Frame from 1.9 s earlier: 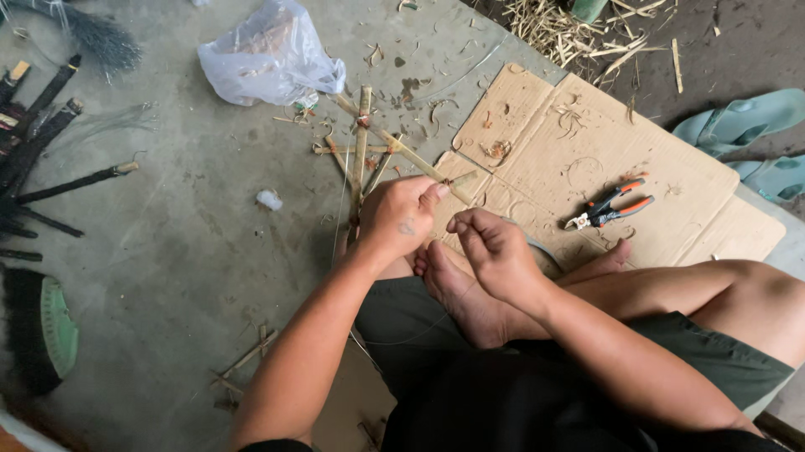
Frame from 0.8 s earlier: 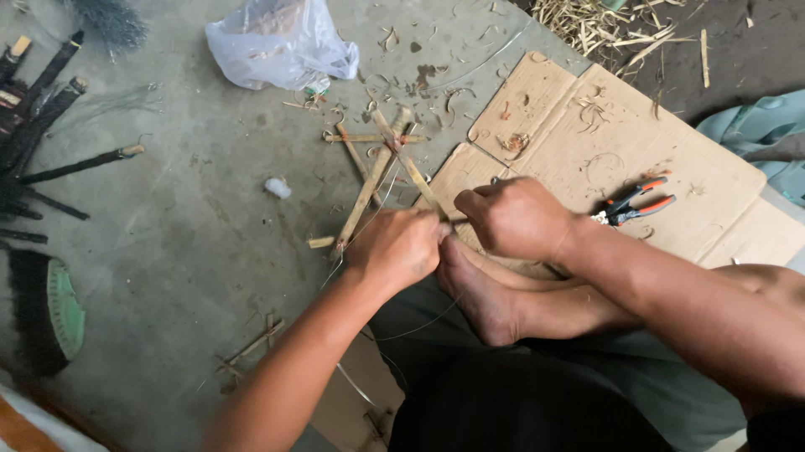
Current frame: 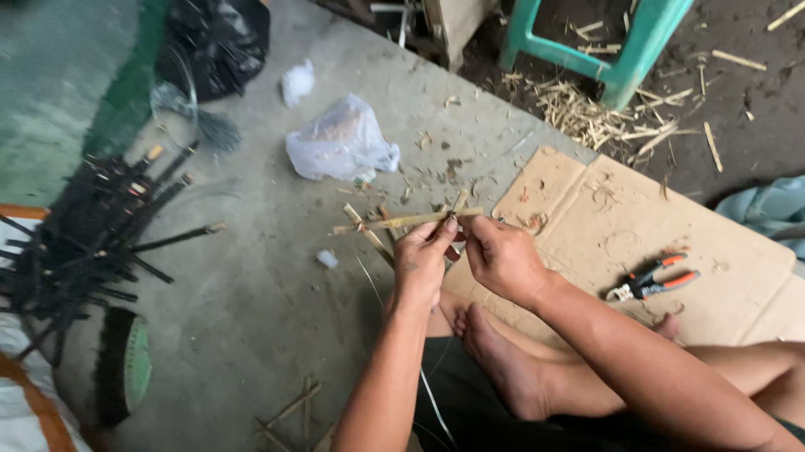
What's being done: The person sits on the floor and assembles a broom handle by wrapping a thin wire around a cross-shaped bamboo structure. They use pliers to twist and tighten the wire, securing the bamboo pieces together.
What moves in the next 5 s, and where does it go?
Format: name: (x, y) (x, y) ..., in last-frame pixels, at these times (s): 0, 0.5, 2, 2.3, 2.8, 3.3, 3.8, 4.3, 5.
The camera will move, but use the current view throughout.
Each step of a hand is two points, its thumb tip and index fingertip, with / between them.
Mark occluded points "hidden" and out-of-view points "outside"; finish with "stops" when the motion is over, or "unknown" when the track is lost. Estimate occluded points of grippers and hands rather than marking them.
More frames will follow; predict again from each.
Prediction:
cross-shaped bamboo frame: (409, 226) (386, 234) (410, 272) (413, 270) (409, 269) (394, 233) (386, 229) (394, 241) (406, 249)
thin metal wire: (380, 295) (395, 289) (401, 314) (409, 305) (395, 319) (459, 249) (467, 252) (417, 270) (460, 275)
grey metal pliers: (555, 308) (555, 308) (555, 308) (555, 308) (555, 308) (555, 308) (564, 298) (510, 275) (459, 275)
left hand: (454, 219)/(459, 214) (450, 206)/(443, 199) (438, 240)/(433, 212) (441, 238)/(434, 209) (445, 252)/(443, 218) (434, 234)/(425, 227) (463, 250)/(427, 206) (466, 249)/(427, 205) (471, 270)/(443, 234)
right hand: (474, 237)/(466, 227) (467, 214)/(456, 204) (478, 229)/(470, 228) (464, 239)/(467, 231) (479, 242)/(478, 256) (535, 256)/(537, 246) (567, 311)/(573, 306) (532, 298)/(521, 276) (525, 307)/(494, 252)

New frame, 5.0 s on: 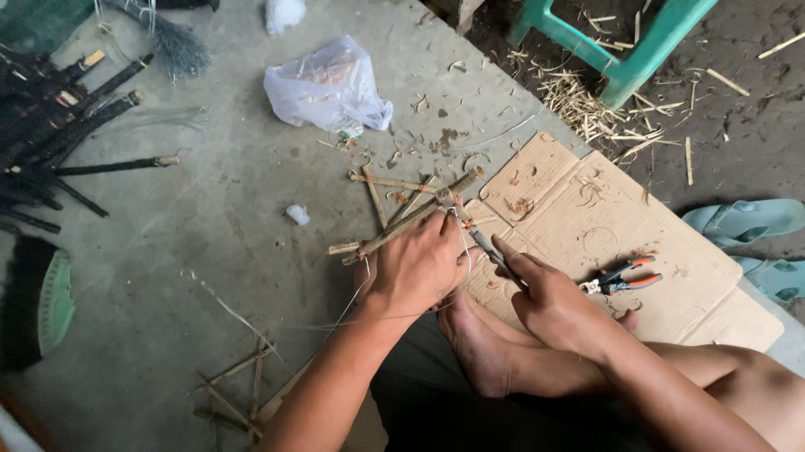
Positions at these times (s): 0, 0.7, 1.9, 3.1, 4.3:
cross-shaped bamboo frame: (409, 222) (414, 219) (408, 237) (403, 255) (402, 234)
thin metal wire: (463, 257) (468, 276) (387, 270) (384, 298) (401, 283)
grey metal pliers: (498, 259) (495, 260) (494, 265) (500, 269) (479, 241)
left hand: (476, 253)/(451, 211) (471, 260)/(450, 221) (456, 237)/(452, 210) (444, 229)/(456, 209) (442, 219)/(444, 205)
right hand: (522, 298)/(497, 237) (522, 297)/(497, 235) (514, 293)/(506, 280) (502, 296)/(484, 284) (501, 271)/(494, 215)

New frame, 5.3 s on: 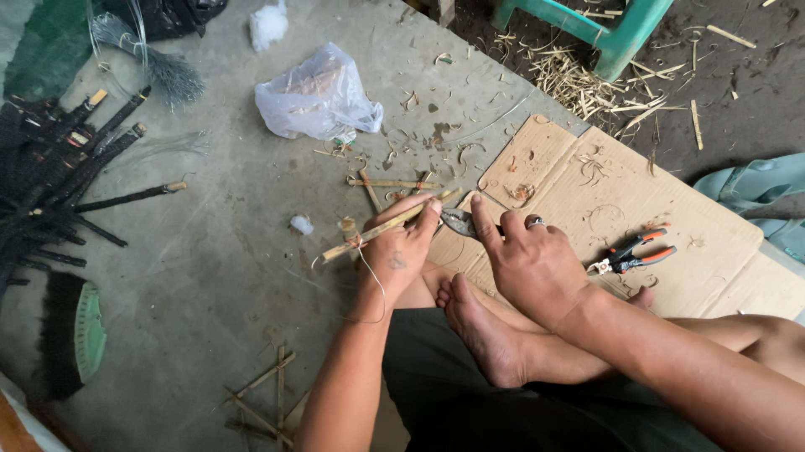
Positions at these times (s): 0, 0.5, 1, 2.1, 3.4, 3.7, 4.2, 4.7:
cross-shaped bamboo frame: (386, 227) (385, 240) (384, 257) (385, 249) (371, 259) (372, 261) (368, 265) (364, 266)
thin metal wire: (377, 282) (367, 291) (358, 316) (374, 308) (353, 322) (348, 327) (334, 330) (329, 329)
grey metal pliers: (469, 226) (479, 238) (480, 279) (471, 233) (475, 248) (473, 269) (476, 279) (474, 271)
left hand: (435, 202)/(431, 198) (440, 210)/(436, 199) (444, 220)/(441, 202) (433, 215)/(431, 196) (429, 224)/(426, 202) (432, 232)/(433, 212) (417, 237)/(434, 217) (413, 237)/(431, 216)
right hand: (498, 256)/(479, 199) (510, 268)/(484, 230) (492, 323)/(455, 301) (489, 262)/(479, 202) (498, 287)/(470, 233) (483, 303)/(458, 276) (490, 307)/(453, 281) (481, 305)/(454, 287)

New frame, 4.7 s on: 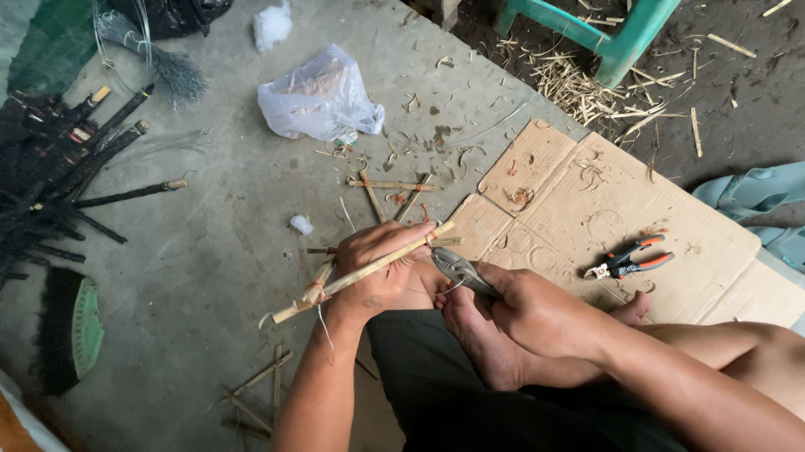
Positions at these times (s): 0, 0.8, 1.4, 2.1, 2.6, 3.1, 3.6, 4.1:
cross-shaped bamboo frame: (362, 271) (356, 272) (361, 266) (373, 273) (378, 270) (244, 225) (313, 186) (353, 221)
thin metal wire: (327, 333) (322, 328) (328, 307) (362, 323) (358, 331) (381, 254) (399, 196) (522, 250)
grey metal pliers: (470, 277) (478, 266) (471, 275) (458, 258) (469, 287) (513, 254) (553, 286) (553, 286)
left hand: (410, 243)/(428, 222) (410, 236)/(419, 213) (407, 242)/(423, 221) (416, 234)/(417, 213) (429, 232)/(430, 214) (310, 180)/(306, 158) (291, 165)/(297, 141) (336, 181)/(343, 178)
right hand: (478, 312)/(451, 294) (481, 292)/(467, 284) (507, 295)/(468, 248) (465, 289)/(473, 274) (480, 327)/(470, 310) (525, 276)/(514, 260) (567, 186)/(537, 171) (646, 147)/(603, 152)

